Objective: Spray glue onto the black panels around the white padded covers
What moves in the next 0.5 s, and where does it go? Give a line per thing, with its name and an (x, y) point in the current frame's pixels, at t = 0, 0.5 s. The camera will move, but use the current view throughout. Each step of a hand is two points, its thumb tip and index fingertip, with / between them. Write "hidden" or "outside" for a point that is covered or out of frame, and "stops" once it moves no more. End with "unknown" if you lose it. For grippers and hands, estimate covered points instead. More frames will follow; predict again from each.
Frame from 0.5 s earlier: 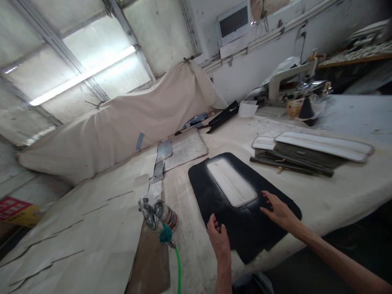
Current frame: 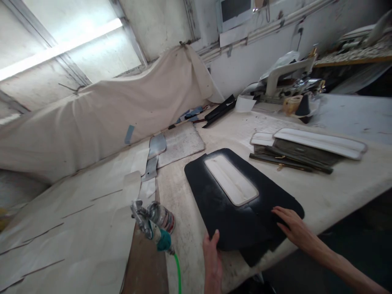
left hand: (218, 229)/(212, 223) (239, 229)/(240, 231)
right hand: (280, 221)/(271, 212) (267, 219)/(258, 213)

